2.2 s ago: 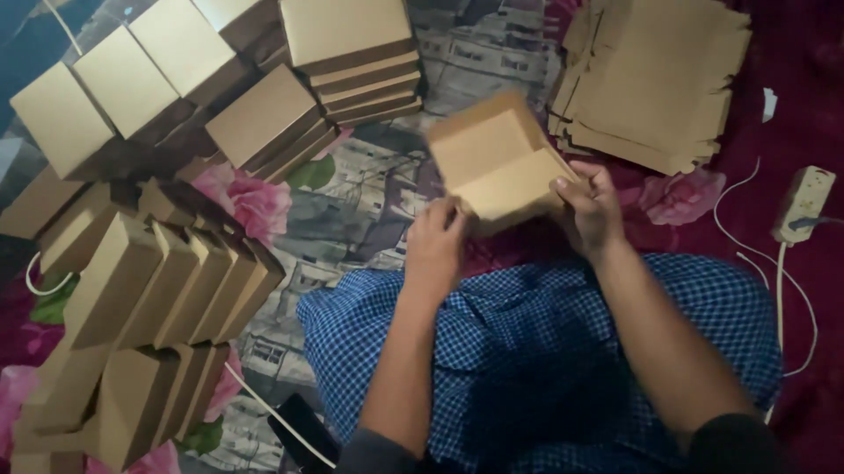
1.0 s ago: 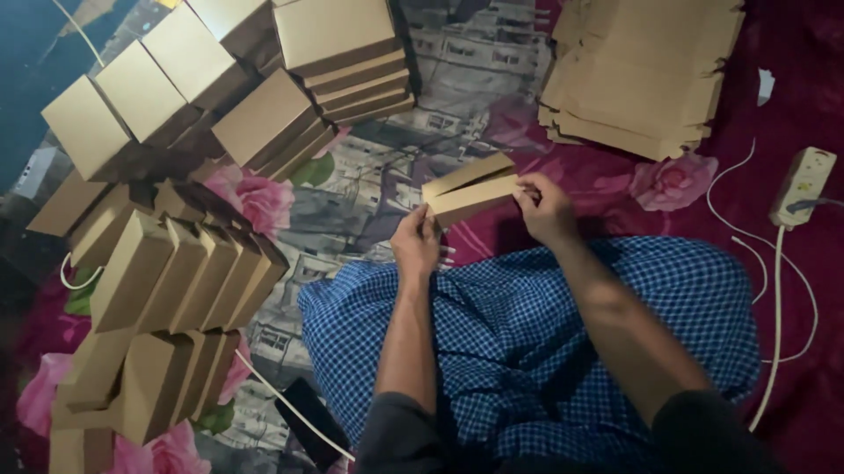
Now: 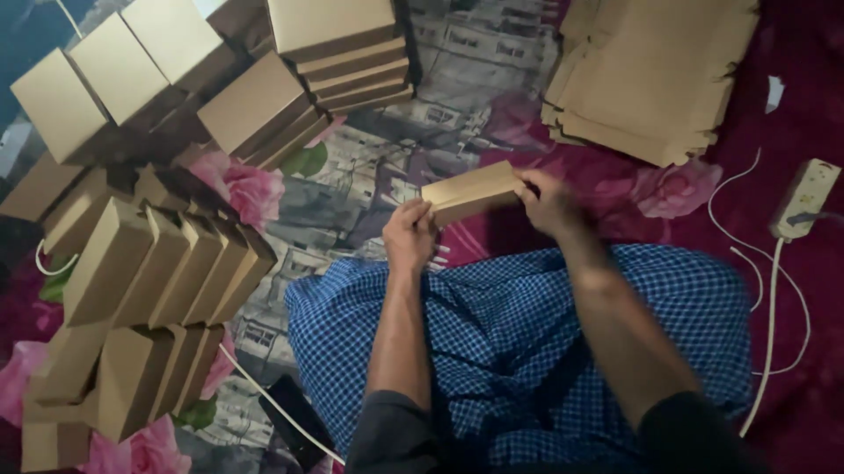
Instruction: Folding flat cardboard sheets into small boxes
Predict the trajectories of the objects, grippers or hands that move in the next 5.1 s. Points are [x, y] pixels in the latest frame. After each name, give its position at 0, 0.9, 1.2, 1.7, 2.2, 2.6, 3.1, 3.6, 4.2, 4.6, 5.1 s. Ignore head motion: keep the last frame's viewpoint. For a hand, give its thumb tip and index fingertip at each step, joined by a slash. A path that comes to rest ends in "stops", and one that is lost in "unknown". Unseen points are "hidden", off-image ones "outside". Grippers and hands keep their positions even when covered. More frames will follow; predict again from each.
small brown cardboard box: [470, 192] [480, 204] [494, 222] [490, 232] [395, 145] [221, 107] [244, 95] [244, 90] stops
left hand: [431, 213]/[430, 205] [437, 200]/[425, 182] [443, 190]/[446, 182] [451, 181]/[444, 204] [352, 167]/[344, 165] [191, 138]/[205, 145] [217, 119]/[211, 135] [206, 129]/[200, 149] [378, 346]/[344, 305] [370, 335]/[352, 303] [366, 337]/[348, 307]
right hand: [514, 185]/[517, 172] [524, 187]/[528, 171] [539, 178]/[536, 169] [502, 212]/[503, 179] [566, 171]/[542, 165] [553, 186]/[539, 176] [548, 200]/[539, 187] [535, 195]/[523, 182] [598, 124]/[602, 115] [620, 140]/[632, 115] [646, 128]/[624, 129]

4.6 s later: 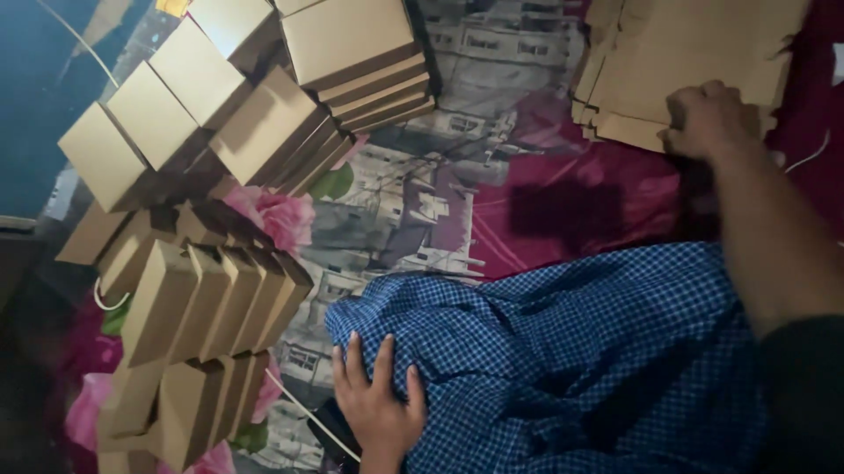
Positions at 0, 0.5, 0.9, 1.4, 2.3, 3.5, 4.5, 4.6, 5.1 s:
die-cut brown cardboard sheet: [699, 59] [699, 45] [707, 33] [402, 293] [332, 390] [338, 325] outside outside [368, 417]
left hand: [410, 370]/[390, 339] [407, 373]/[386, 344] [407, 370]/[390, 341] [382, 412]/[399, 404] outside [385, 413]/[373, 417] outside outside [261, 403]/[247, 352]
right hand: [660, 137]/[671, 107] [689, 122]/[663, 123] [771, 28]/[764, 43] [504, 388]/[496, 371] [418, 459]/[414, 449] [441, 352]/[429, 299] [524, 448]/[444, 323] [510, 449]/[443, 340] [482, 402]/[463, 386]

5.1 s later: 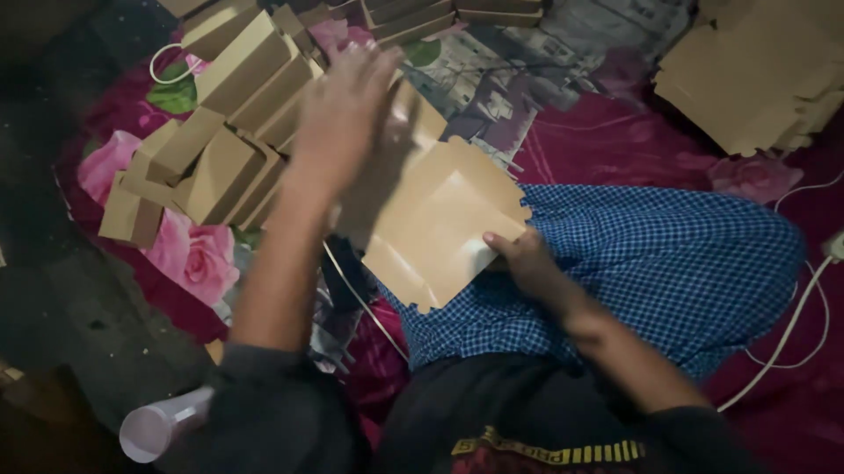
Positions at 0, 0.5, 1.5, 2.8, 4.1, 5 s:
die-cut brown cardboard sheet: [422, 198] [426, 191] [410, 178] [445, 193] [564, 176] [555, 61]
left hand: [375, 114]/[398, 53] [447, 284]/[443, 270] [424, 256]/[359, 223] [416, 258]/[376, 235] [504, 191]/[502, 192] [505, 90]/[493, 88]
right hand: [489, 259]/[485, 234] [481, 241]/[498, 239] [452, 264]/[450, 219] outside/[822, 236] [678, 234]/[737, 215] [654, 98]/[660, 103]

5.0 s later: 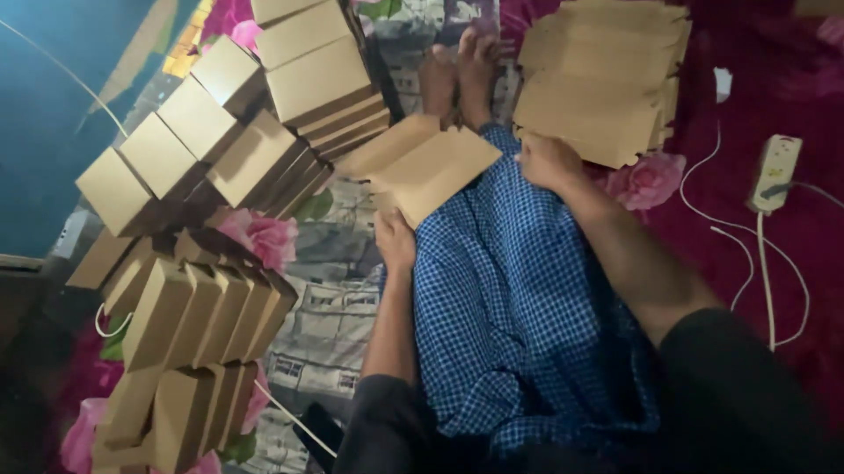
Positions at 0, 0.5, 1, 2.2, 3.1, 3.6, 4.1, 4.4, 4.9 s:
die-cut brown cardboard sheet: [422, 165] [330, 57] [403, 142] [418, 304] [422, 301] [416, 300] [422, 323] [425, 328] [424, 320]
left hand: [393, 209]/[386, 207] [309, 63]/[319, 77] [402, 208]/[399, 189] [413, 374]/[371, 360] [419, 374]/[372, 360] [422, 386]/[422, 371] [406, 349]/[408, 327] [434, 350]/[421, 318] [415, 365]/[393, 332]
right hand: [516, 158]/[525, 157] [573, 39]/[575, 49] [532, 216]/[532, 187] [449, 396]/[420, 372] [488, 367]/[480, 321] [467, 347]/[460, 341] [438, 321]/[436, 312] [451, 339]/[427, 313] [475, 329]/[451, 304]

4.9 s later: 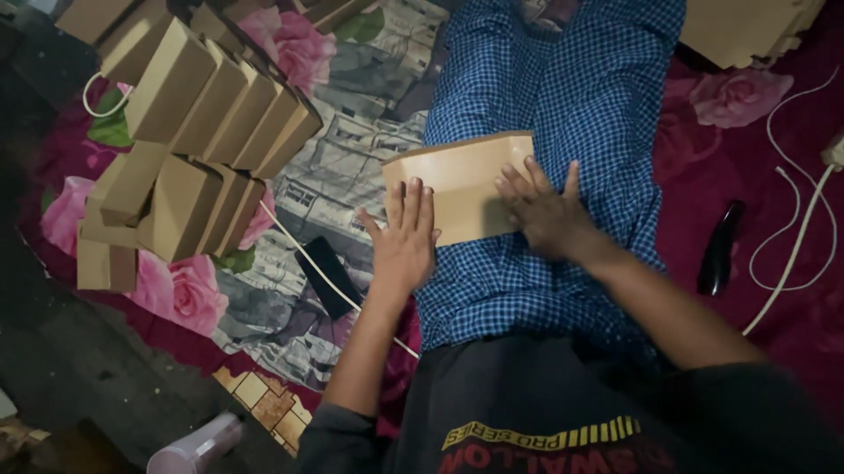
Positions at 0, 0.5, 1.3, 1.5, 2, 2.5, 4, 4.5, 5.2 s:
die-cut brown cardboard sheet: [462, 188] [480, 151] [463, 148] [460, 155] [443, 155] [419, 165] [420, 150] [440, 144] [406, 171]
left hand: [441, 231]/[428, 191] [441, 194]/[448, 200] [439, 220]/[435, 226] [445, 241]/[439, 242] [479, 249]/[477, 239] [477, 222]/[477, 211] [495, 250]/[499, 215] [472, 241]/[459, 213] [461, 213]/[456, 198]
right hand: [509, 213]/[494, 181] [578, 139]/[581, 120] [486, 231]/[485, 203] [498, 260]/[498, 222] [508, 196]/[524, 166] [481, 211]/[484, 199] [503, 251]/[505, 211] [483, 261]/[486, 253] [488, 213]/[500, 211]

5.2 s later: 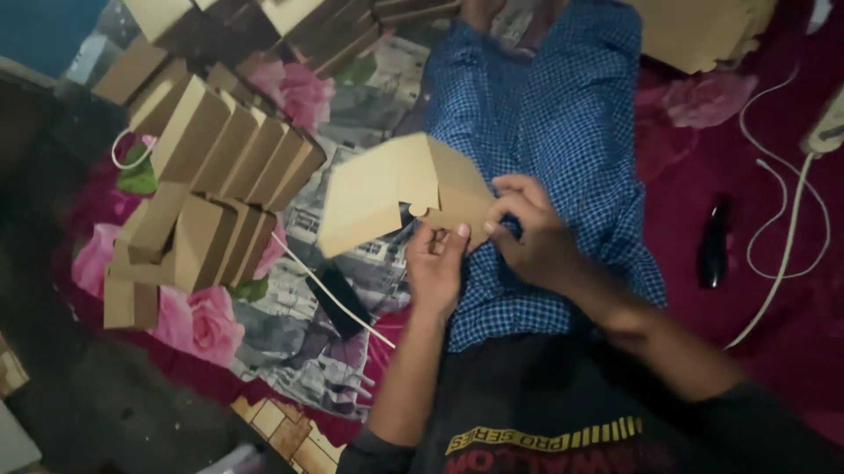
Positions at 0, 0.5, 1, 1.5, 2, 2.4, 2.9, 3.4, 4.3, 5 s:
die-cut brown cardboard sheet: [409, 191] [428, 190] [567, 95] [596, 104] [493, 142] [513, 188] [485, 206] [470, 206] [467, 204] [475, 209]
left hand: [462, 226]/[456, 213] [454, 218]/[452, 211] [601, 155]/[565, 127] [646, 154]/[631, 169] [574, 174]/[565, 165] [524, 219]/[536, 192] [514, 206]/[494, 188] [503, 206]/[481, 188] [512, 209]/[479, 188] [503, 212]/[484, 193]
right hand: [485, 222]/[496, 219] [485, 214]/[502, 218] [661, 162]/[678, 171] [640, 184]/[659, 166] [542, 223]/[594, 144] [555, 165]/[554, 150] [534, 199]/[522, 196] [537, 205]/[520, 203] [515, 195]/[521, 186] [526, 204]/[527, 185]

